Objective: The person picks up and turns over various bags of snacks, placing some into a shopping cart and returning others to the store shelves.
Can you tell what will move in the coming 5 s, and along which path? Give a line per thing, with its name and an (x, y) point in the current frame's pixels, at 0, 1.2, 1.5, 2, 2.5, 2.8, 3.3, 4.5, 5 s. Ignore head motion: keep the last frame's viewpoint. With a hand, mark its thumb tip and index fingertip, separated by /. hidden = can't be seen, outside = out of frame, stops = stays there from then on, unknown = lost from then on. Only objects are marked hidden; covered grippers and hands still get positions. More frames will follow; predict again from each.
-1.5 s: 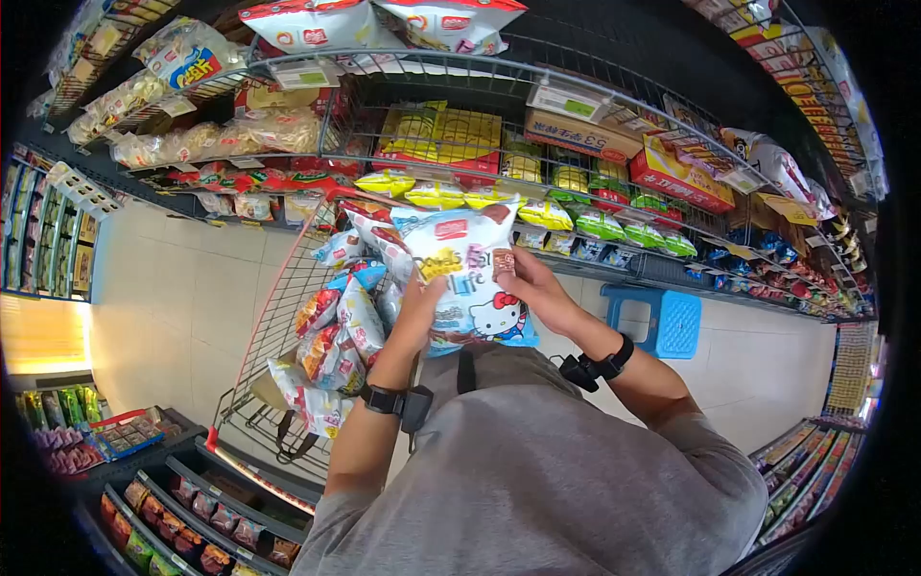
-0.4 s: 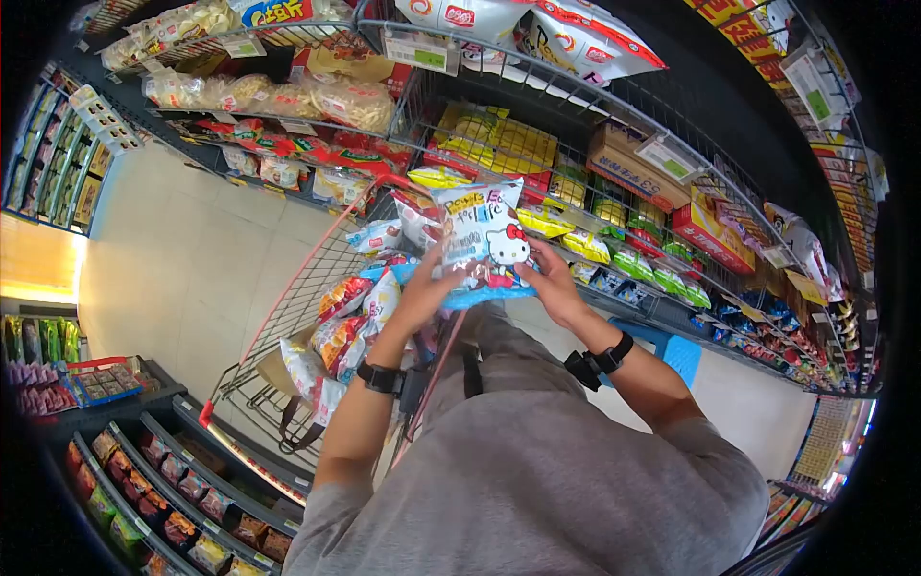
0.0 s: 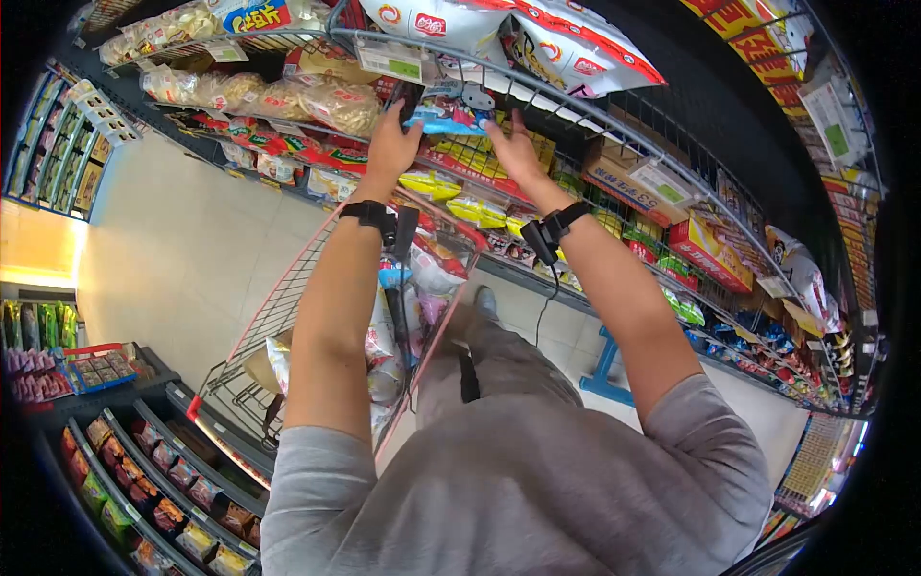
white snack bag with maroon edges: (436, 264) (405, 260) (412, 316) (497, 325) (663, 378) (711, 418) (711, 424) (690, 394) (699, 406)
left hand: (419, 127)/(402, 104) (387, 307)/(398, 306) (382, 297)/(413, 303) (472, 327)/(473, 301) (655, 390)/(648, 349) (710, 428)/(732, 384) (715, 437)/(743, 408) (673, 357)/(677, 357) unknown
right hand: (484, 136)/(500, 123) (442, 293)/(441, 290) (466, 353)/(460, 356) (554, 349)/(555, 318) (680, 398)/(684, 364) (734, 399)/(717, 376) (721, 389)/(709, 367) (713, 440)/(719, 433) (709, 426)/(723, 379)

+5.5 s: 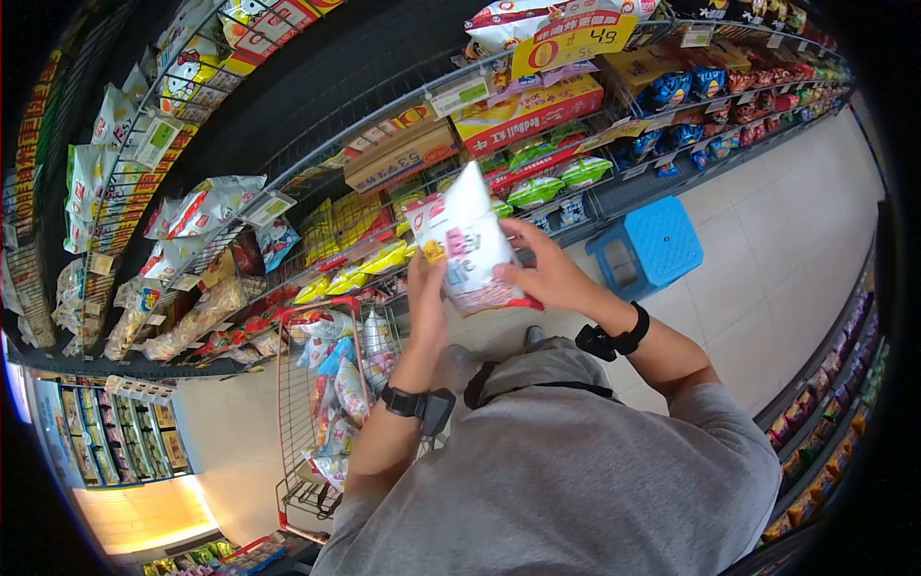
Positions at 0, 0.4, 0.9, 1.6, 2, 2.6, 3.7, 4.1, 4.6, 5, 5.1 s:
white snack bag with maroon edges: (468, 245) (460, 183) (376, 68) (397, 62) (400, 57) (426, 57) stops
white snack bag with red edges: (331, 469) hidden hidden hidden hidden hidden (340, 475) (341, 475) (313, 422) (354, 325) (379, 298)
left hand: (437, 258)/(427, 245) (447, 244)/(408, 199) (377, 106)/(331, 66) (382, 80)/(369, 56) (373, 80)/(355, 47) (305, 252)/(307, 231) (343, 494)/(340, 498) (336, 489)/(346, 487) (296, 429)/(291, 422) (326, 321)/(329, 312) (347, 288)/(354, 282)
right hand: (501, 270)/(501, 223) (515, 222)/(515, 158) (428, 81)/(430, 25) (435, 78)/(444, 42) (441, 71)/(451, 24) (427, 222)/(408, 201) (338, 469)/(339, 456) (337, 473)/(334, 460) (319, 418)/(313, 407) (362, 319)/(366, 302) (388, 295)/(392, 274)

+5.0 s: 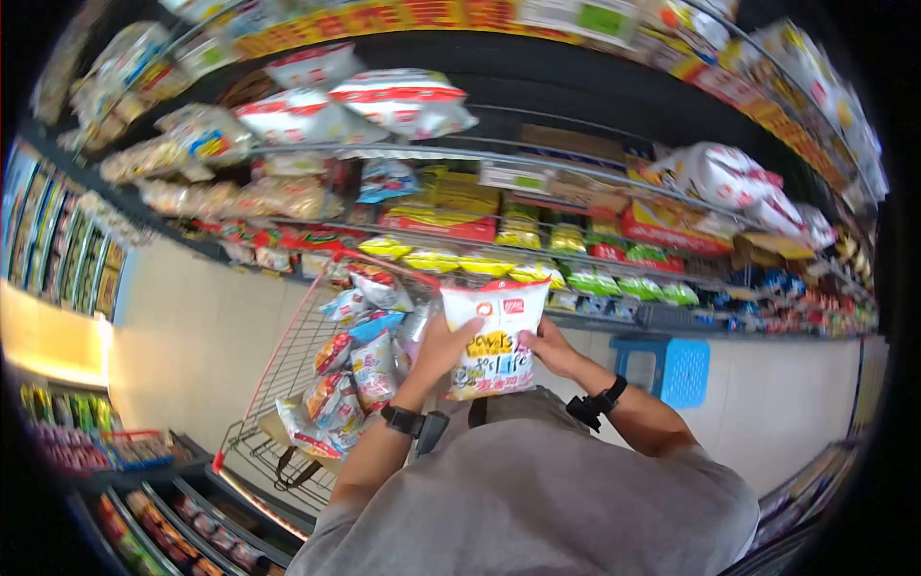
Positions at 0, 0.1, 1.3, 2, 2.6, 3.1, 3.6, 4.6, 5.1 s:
white snack bag with red edges: (492, 338) (538, 329) (430, 335) (419, 345) (429, 300) (439, 238) (560, 132) (552, 79) (510, 94)
white snack bag with red edges: (404, 104) (404, 104) (404, 104) (404, 104) (404, 104) (404, 104) (404, 104) (432, 81) (424, 108)
left hand: (478, 324)/(475, 312) (531, 308)/(527, 301) (387, 349)/(368, 301) (378, 363)/(351, 305) (390, 308)/(381, 285) (384, 244)/(370, 184) (476, 127)/(505, 70) (416, 67)/(430, 44) (399, 83)/(423, 63)
right hand: (515, 341)/(512, 320) (563, 336)/(559, 312) (419, 310)/(401, 315) (422, 315)/(405, 321) (435, 310)/(452, 274) (472, 283)/(483, 201) (584, 175)/(595, 91) (585, 90)/(585, 63) (552, 117)/(546, 83)

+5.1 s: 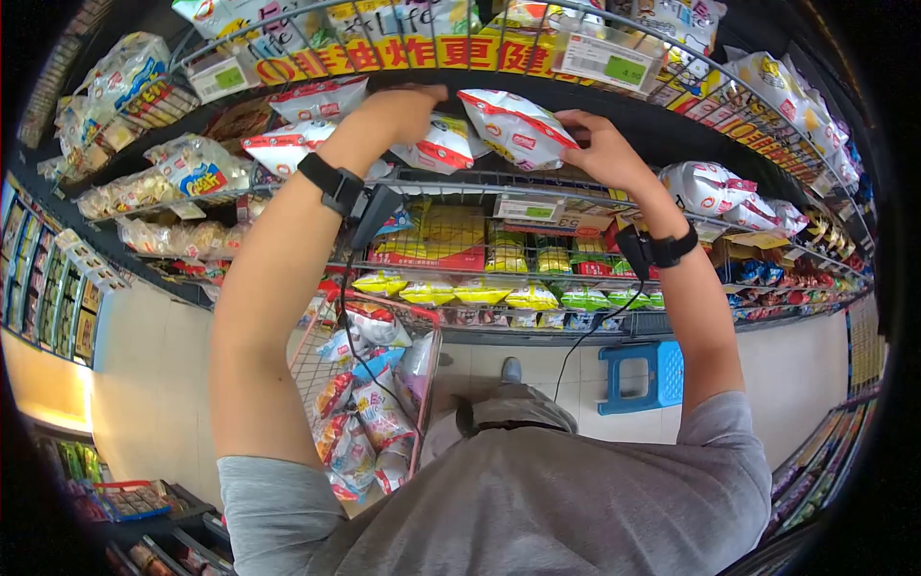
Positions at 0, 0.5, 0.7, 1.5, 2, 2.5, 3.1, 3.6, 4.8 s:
white snack bag with red edges: (517, 128) (516, 152) stops
white snack bag with red edges: (439, 144) (424, 156) stops
white snack bag with red edges: (381, 408) (381, 408) (381, 408) (391, 404) (377, 389) (584, 314) (696, 351) (639, 322) (573, 327)
left hand: (416, 119)/(436, 99) (307, 343)/(309, 333) (353, 420)/(351, 418) (396, 414)/(404, 413) (388, 398)/(388, 404) (593, 396)/(598, 385) (732, 349)/(737, 321) (641, 313)/(617, 295) (572, 327)/(535, 284)
right hand: (564, 151)/(554, 118) (447, 333)/(435, 328) (407, 371)/(401, 370) (430, 384)/(427, 384) (457, 388)/(454, 391) (626, 297)/(578, 305) (718, 319)/(673, 308) (682, 331)/(673, 305) (627, 337)/(624, 305)

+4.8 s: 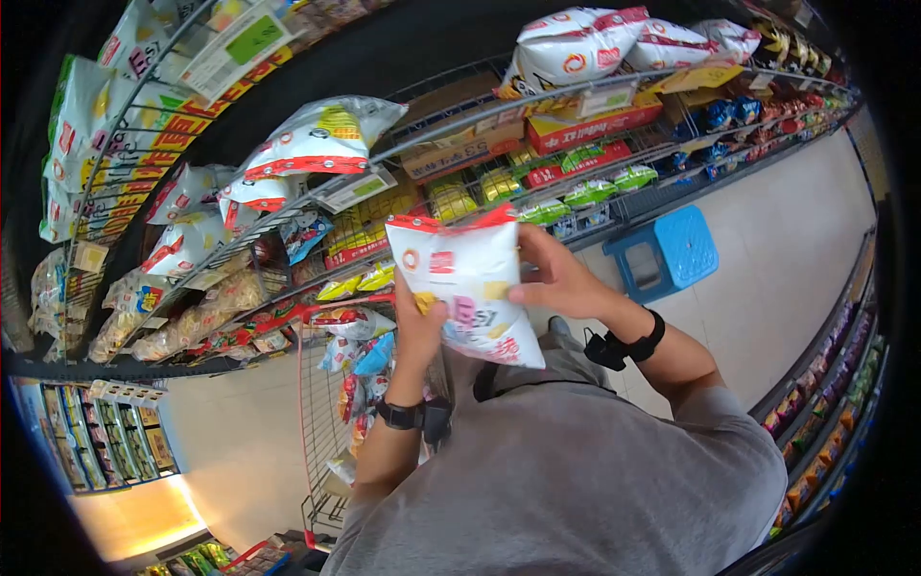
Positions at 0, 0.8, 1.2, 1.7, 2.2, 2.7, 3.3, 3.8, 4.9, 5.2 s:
white snack bag with red edges: (322, 138) (322, 138) (298, 128) (264, 115) (266, 122) (297, 116) (327, 96) stops
white snack bag with red edges: (259, 193) (255, 190) (241, 175) (226, 156) (240, 133) (241, 141) (259, 143) stops
white snack bag with red edges: (465, 288) (373, 265) (219, 217) (223, 213) (233, 200) stops
blue and white Hello Kitty snack bag: hidden hidden hidden hidden hidden hidden hidden (417, 443) (370, 432) (405, 380)
left hand: (448, 297)/(412, 255) (229, 214)/(224, 168) (238, 168)/(235, 142) (202, 157)/(206, 142) (206, 149)/(214, 137) (205, 159)/(208, 143) (311, 357)/(308, 343) (419, 445)/(421, 442) (316, 473)/(316, 471) (323, 413)/(323, 406)
right hand: (507, 293)/(499, 249) (394, 282)/(378, 203) (257, 287)/(198, 175) (244, 227)/(194, 182) (242, 208)/(229, 172) (287, 131)/(282, 103) (419, 291)/(414, 288) (423, 379)/(422, 376) (363, 438)/(335, 409) (392, 398)/(372, 360)

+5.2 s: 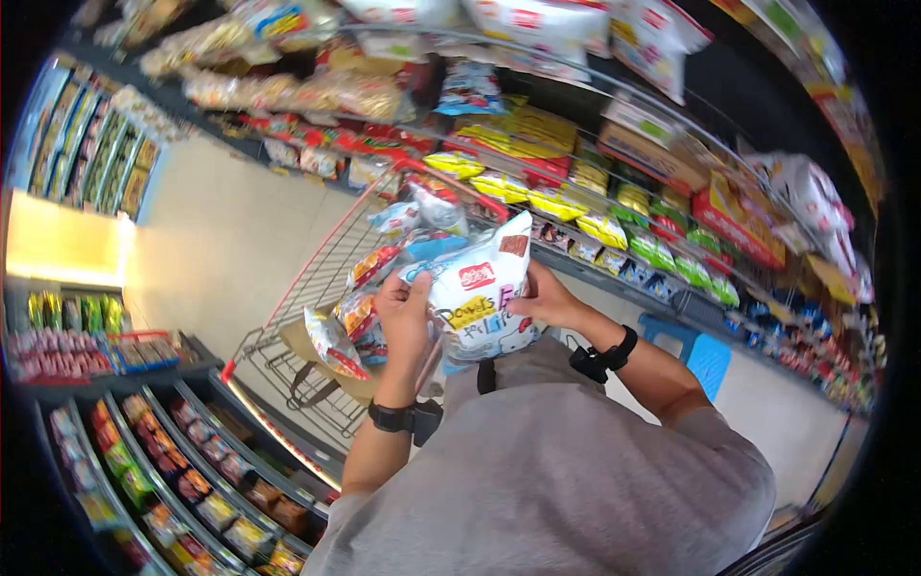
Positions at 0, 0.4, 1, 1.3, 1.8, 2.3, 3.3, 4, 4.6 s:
blue and white Hello Kitty snack bag: (482, 295) (659, 325) (686, 330) (653, 300) (613, 283) (573, 238) (608, 248) (655, 302) (614, 260)
left hand: (425, 273)/(425, 265) (659, 319)/(669, 303) (693, 337)/(709, 305) (663, 286)/(640, 239) (607, 263)/(597, 245) (547, 240)/(532, 200) (593, 261)/(585, 233) (650, 310)/(633, 282) (609, 268)/(597, 251)
right hand: (504, 308)/(500, 257) (674, 284)/(642, 280) (695, 293)/(664, 288) (666, 288)/(652, 273) (639, 272)/(631, 248) (590, 247)/(588, 227) (649, 274)/(667, 244) (678, 315)/(658, 294) (658, 275)/(663, 238)

